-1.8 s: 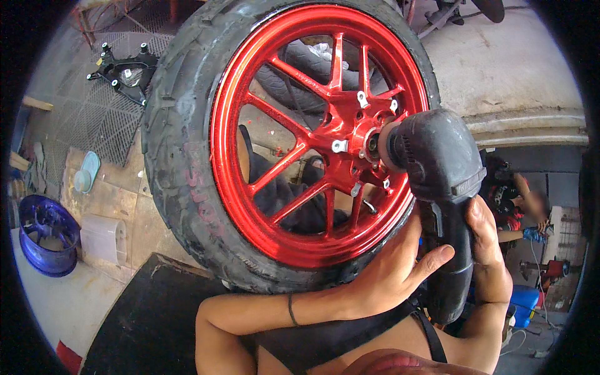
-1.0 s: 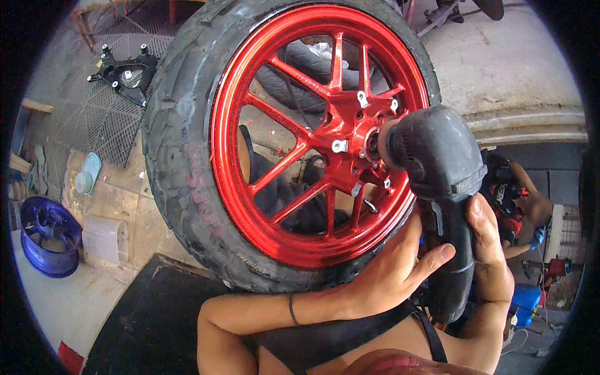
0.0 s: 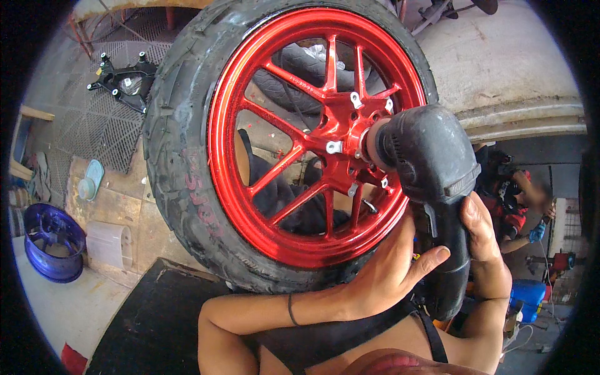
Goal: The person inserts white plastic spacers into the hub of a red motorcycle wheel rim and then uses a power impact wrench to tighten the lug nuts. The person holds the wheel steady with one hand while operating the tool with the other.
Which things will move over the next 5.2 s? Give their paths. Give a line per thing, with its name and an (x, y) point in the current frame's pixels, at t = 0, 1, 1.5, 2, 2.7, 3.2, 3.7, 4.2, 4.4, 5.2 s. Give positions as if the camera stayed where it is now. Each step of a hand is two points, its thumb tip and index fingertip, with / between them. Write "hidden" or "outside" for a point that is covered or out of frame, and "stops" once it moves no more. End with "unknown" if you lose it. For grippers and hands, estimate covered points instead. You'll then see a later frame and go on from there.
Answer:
black power sander with red disc: (439, 194) (441, 207) (440, 201) (442, 201) (436, 198) (442, 198) (441, 197) (441, 200) (440, 201) (437, 208)
left hand: (448, 255)/(426, 203) (442, 263)/(423, 209) (443, 260)/(425, 205) (441, 257)/(426, 208) (442, 257)/(422, 204) (445, 253)/(430, 202) (443, 254)/(426, 203) (442, 257)/(425, 202) (443, 260)/(423, 202) (440, 266)/(419, 207)
right hand: (470, 206)/(425, 190) (471, 220)/(423, 195) (472, 215)/(427, 188) (472, 212)/(430, 187) (470, 209)/(428, 188) (470, 207)/(430, 186) (470, 204)/(430, 186) (470, 209)/(428, 187) (469, 212)/(427, 189) (467, 221)/(422, 197)

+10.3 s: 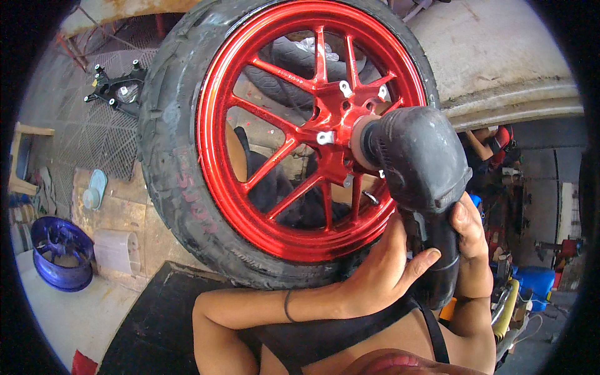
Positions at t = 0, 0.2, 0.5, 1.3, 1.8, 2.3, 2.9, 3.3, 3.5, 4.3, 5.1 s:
black power sander with red disc: (430, 195) (430, 195) (429, 195) (428, 200) (430, 202) (429, 200) (430, 194) (430, 187) (432, 187) (453, 201) (480, 234)
right hand: (460, 211)/(414, 185) (460, 210)/(414, 186) (460, 212)/(415, 190) (458, 214)/(415, 189) (459, 216)/(415, 193) (459, 216)/(415, 190) (460, 209)/(416, 186) (461, 199)/(418, 175) (464, 199)/(417, 178) (489, 224)/(461, 191) (492, 261)/(477, 215)

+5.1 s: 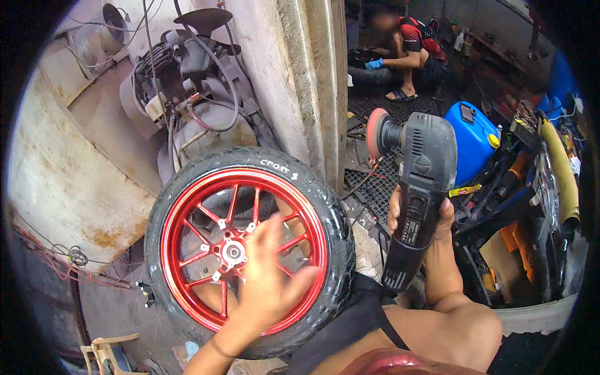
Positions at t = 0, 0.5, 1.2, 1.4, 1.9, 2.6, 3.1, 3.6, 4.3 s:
black power sander with red disc: (419, 192) (436, 185) (393, 212) (374, 233) (370, 260) (390, 252) stops
red motorcycle wheel with black tire: (244, 251) (244, 251) (245, 256) (246, 258) (239, 265) (224, 253) (242, 240) (258, 246) (255, 255)
left hand: (313, 271)/(279, 221) (403, 276)/(397, 241) (224, 286)/(212, 251) (209, 290)/(215, 245) (205, 265)/(197, 254) (185, 273)/(174, 257) (235, 296)/(214, 294) (256, 281)/(240, 277) (265, 281)/(257, 277)
right hand: (450, 204)/(395, 184) (465, 186)/(431, 171) (386, 229)/(404, 217) (372, 249)/(386, 237) (368, 274)/(377, 262) (333, 241)/(339, 208) (285, 127)/(266, 99) (269, 140)/(259, 132) (222, 158)/(218, 148)

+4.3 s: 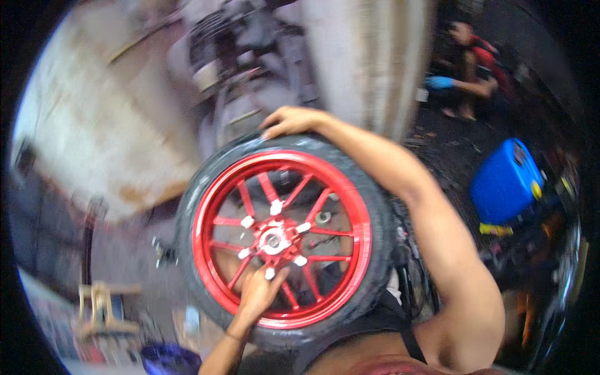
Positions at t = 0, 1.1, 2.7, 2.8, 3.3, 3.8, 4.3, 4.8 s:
black power sander with red disc: (410, 267) (394, 263) (368, 203) (361, 201) (300, 252) (281, 260) stops
left hand: (285, 268)/(277, 262) (275, 286)/(260, 279) (409, 307)/(380, 245) (408, 307)/(381, 244) (379, 306)/(312, 255) (359, 306)/(301, 256) (349, 307)/(311, 252) (359, 302)/(301, 253)
right hand: (265, 136)/(261, 125) (383, 270)/(403, 258) (437, 204)/(342, 199) (425, 202)/(334, 202) (312, 237)/(325, 226) (296, 224)/(310, 237) stops

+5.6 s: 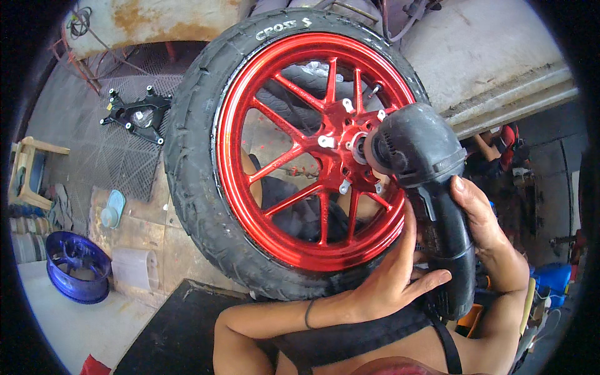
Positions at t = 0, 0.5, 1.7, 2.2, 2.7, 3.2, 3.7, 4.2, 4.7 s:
black power sander with red disc: (437, 194) (437, 190) (426, 192) (423, 194) (423, 198) (429, 194) (424, 193) (424, 195) (421, 199)
left hand: (440, 272)/(402, 198) (440, 271)/(403, 195) (434, 270)/(395, 196) (431, 271)/(393, 200) (427, 273)/(393, 206) (433, 270)/(399, 199) (431, 271)/(396, 199) (430, 273)/(395, 203) (427, 271)/(389, 207)
right hand: (458, 172)/(420, 189) (458, 169)/(419, 188) (449, 175)/(410, 184) (447, 184)/(404, 184) (449, 190)/(406, 190) (452, 185)/(413, 184) (446, 186)/(408, 183) (448, 191)/(408, 189) (442, 195)/(402, 190)

